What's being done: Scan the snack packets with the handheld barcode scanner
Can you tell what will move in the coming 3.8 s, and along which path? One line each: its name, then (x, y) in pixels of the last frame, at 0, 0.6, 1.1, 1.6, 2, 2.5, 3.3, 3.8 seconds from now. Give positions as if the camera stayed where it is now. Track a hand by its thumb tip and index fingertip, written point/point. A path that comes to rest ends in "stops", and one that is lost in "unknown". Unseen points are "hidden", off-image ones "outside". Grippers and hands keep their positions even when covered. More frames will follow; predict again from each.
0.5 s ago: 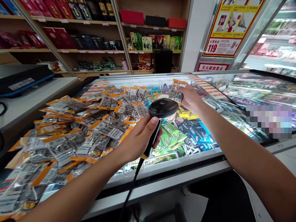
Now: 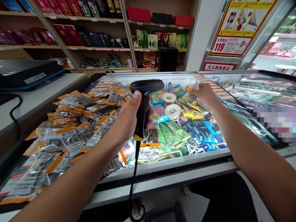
black and yellow barcode scanner: (145, 104) (132, 100) (154, 109) (164, 116) (129, 95) (137, 100) (157, 115) (117, 92)
orange-edged clear snack packet: (194, 94) (190, 103) hidden hidden hidden hidden hidden hidden
orange-edged clear snack packet: (152, 136) (152, 136) (179, 93) (180, 91) (194, 92) (195, 102) hidden hidden
orange-edged clear snack packet: hidden hidden hidden hidden (147, 109) (154, 110) (177, 92) (189, 102)
left hand: (143, 91)/(152, 108) (132, 83)/(145, 102) (157, 105)/(158, 117) (165, 115)/(160, 127) (129, 80)/(137, 97) (141, 88)/(142, 102) (161, 112)/(157, 124) (112, 70)/(128, 90)
right hand: (192, 92)/(198, 91) (149, 133)/(149, 121) (179, 88)/(180, 87) (182, 87)/(182, 85) (187, 92)/(191, 85) (152, 113)/(154, 98) (178, 89)/(180, 84) (153, 106)/(152, 97)

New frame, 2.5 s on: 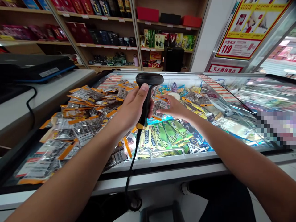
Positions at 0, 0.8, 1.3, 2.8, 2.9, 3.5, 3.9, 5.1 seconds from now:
black and yellow barcode scanner: (148, 95) (164, 110) (130, 86) (128, 86) (122, 83) (116, 80) (130, 86) (113, 80)
orange-edged clear snack packet: (160, 106) (183, 91) (194, 101) hidden hidden hidden hidden hidden
orange-edged clear snack packet: hidden hidden (150, 107) (189, 94) hidden hidden hidden hidden
orange-edged clear snack packet: hidden hidden hidden hidden hidden (140, 119) (160, 87) hidden
left hand: (151, 83)/(151, 98) (169, 108)/(163, 120) (126, 66)/(138, 85) (117, 64)/(136, 85) (108, 60)/(130, 81) (99, 56)/(123, 79) (119, 66)/(138, 88) (92, 58)/(120, 78)
right hand: (158, 110)/(159, 96) (184, 88)/(186, 83) (159, 104)/(158, 94) (180, 97)/(187, 88) (167, 103)/(169, 95) (137, 127)/(140, 113) (164, 96)/(167, 99) (174, 96)/(174, 90)

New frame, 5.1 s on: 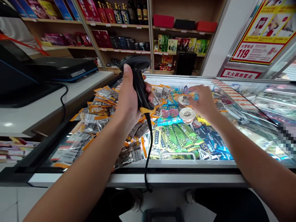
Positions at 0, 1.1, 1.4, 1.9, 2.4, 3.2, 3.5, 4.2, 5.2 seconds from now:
black and yellow barcode scanner: (139, 81) (146, 85) (162, 103) (162, 103) (146, 92) (176, 110) (177, 110) (142, 87) (161, 97)
orange-edged clear snack packet: (161, 94) (170, 103) (182, 90) (185, 89) hidden hidden hidden hidden hidden
orange-edged clear snack packet: hidden (175, 111) (175, 111) (175, 111) (175, 111) (195, 89) (193, 88) (187, 101) hidden
left hand: (125, 62)/(145, 80) (136, 65)/(152, 83) (152, 85)/(166, 99) (151, 88)/(166, 101) (132, 75)/(150, 89) (176, 93)/(183, 111) (175, 91)/(184, 110) (128, 69)/(147, 83) (160, 76)/(166, 95)
right hand: (188, 98)/(188, 93) (169, 110)/(173, 98) (184, 100)/(187, 85) (187, 97)/(192, 83) (183, 101)/(186, 92) (188, 100)/(195, 81) (187, 101)/(193, 82) (182, 101)/(182, 97) (187, 97)/(189, 97)

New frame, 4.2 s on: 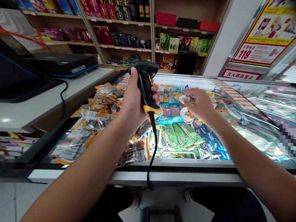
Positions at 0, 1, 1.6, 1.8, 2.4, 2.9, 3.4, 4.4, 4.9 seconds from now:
black and yellow barcode scanner: (145, 85) (165, 96) (177, 102) (165, 94) (161, 92) (150, 88) (150, 91) (178, 109) (160, 89)
orange-edged clear snack packet: hidden (182, 103) (193, 100) (200, 99) (204, 97) hidden hidden hidden hidden
orange-edged clear snack packet: hidden hidden hidden hidden (169, 92) (169, 92) (163, 92) (198, 89) hidden
left hand: (132, 66)/(151, 81) (165, 73)/(170, 94) (181, 87)/(178, 106) (164, 72)/(171, 92) (159, 71)/(167, 89) (145, 68)/(157, 83) (143, 71)/(156, 86) (184, 99)/(184, 113) (161, 70)/(166, 91)
right hand: (184, 101)/(184, 97) (189, 96)/(191, 97) (201, 89)/(202, 90) (207, 89)/(210, 84) (200, 100)/(201, 93) (211, 92)/(213, 87) (164, 91)/(168, 93) (192, 96)/(196, 98) (213, 91)/(212, 87)

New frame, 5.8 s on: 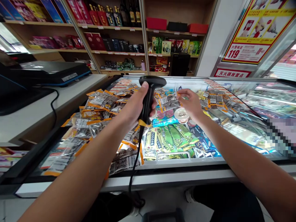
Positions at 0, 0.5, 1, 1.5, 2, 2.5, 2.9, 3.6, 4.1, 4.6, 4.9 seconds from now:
black and yellow barcode scanner: (149, 97) (166, 107) (148, 95) (146, 96) (158, 103) (169, 113) (163, 108) (141, 92) (144, 95) (161, 108) (167, 112)
orange-edged clear snack packet: (168, 102) (181, 104) (189, 104) (199, 103) hidden hidden hidden hidden hidden hidden hidden
orange-edged clear snack packet: hidden hidden hidden (158, 101) (181, 98) (183, 94) (194, 90) hidden hidden hidden hidden
orange-edged clear snack packet: hidden hidden hidden hidden hidden hidden hidden hidden (162, 109) (182, 94) (182, 93)
left hand: (150, 81)/(157, 98) (170, 106)/(166, 116) (148, 79)/(153, 95) (141, 77)/(151, 95) (162, 90)/(160, 104) (173, 107)/(175, 118) (167, 97)/(167, 111) (132, 74)/(146, 91) (138, 75)/(151, 92) (166, 95)/(166, 109) (174, 102)/(172, 116)
right hand: (176, 97)/(176, 94) (183, 93)/(180, 91) (200, 92)/(199, 85) (162, 104)/(159, 103) (187, 91)/(189, 88) (190, 90)/(190, 88) (201, 85)/(202, 82) (155, 116)/(154, 106) (160, 113)/(165, 108) (179, 98)/(181, 97) (182, 96)/(183, 95)

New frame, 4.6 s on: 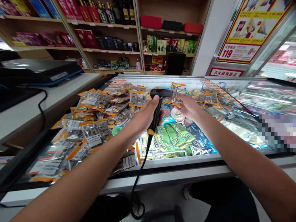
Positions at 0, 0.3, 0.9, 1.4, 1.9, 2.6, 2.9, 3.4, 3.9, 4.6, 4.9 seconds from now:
black and yellow barcode scanner: (157, 107) (163, 111) (165, 111) (151, 100) (130, 92) (127, 90) (132, 92) (137, 94) (159, 109) (154, 104) (149, 101)
orange-edged clear snack packet: (178, 93) (178, 93) (179, 90) (210, 93) hidden hidden hidden hidden hidden hidden hidden
orange-edged clear snack packet: hidden hidden hidden hidden hidden (155, 104) (155, 109) (162, 109) (179, 87) (194, 87) (207, 91)
orange-edged clear snack packet: hidden hidden hidden hidden hidden (148, 117) (148, 119) (155, 127) (161, 125) stops
left hand: (161, 94)/(162, 109) (169, 101)/(168, 115) (171, 104)/(168, 115) (150, 83)/(155, 99) (119, 71)/(136, 87) (116, 70)/(133, 85) (123, 72)/(138, 87) (132, 76)/(143, 92) (168, 100)/(165, 114) (159, 91)/(158, 106) (151, 84)/(154, 100)
right hand: (175, 98)/(177, 96) (178, 95)/(179, 94) (179, 93)/(180, 92) (207, 91)/(215, 81) (143, 126)/(141, 118) (160, 105)/(161, 103) (156, 110)/(155, 108) (163, 105)/(164, 104) (178, 92)/(184, 92) (192, 87)/(196, 83) (199, 84)/(201, 79)

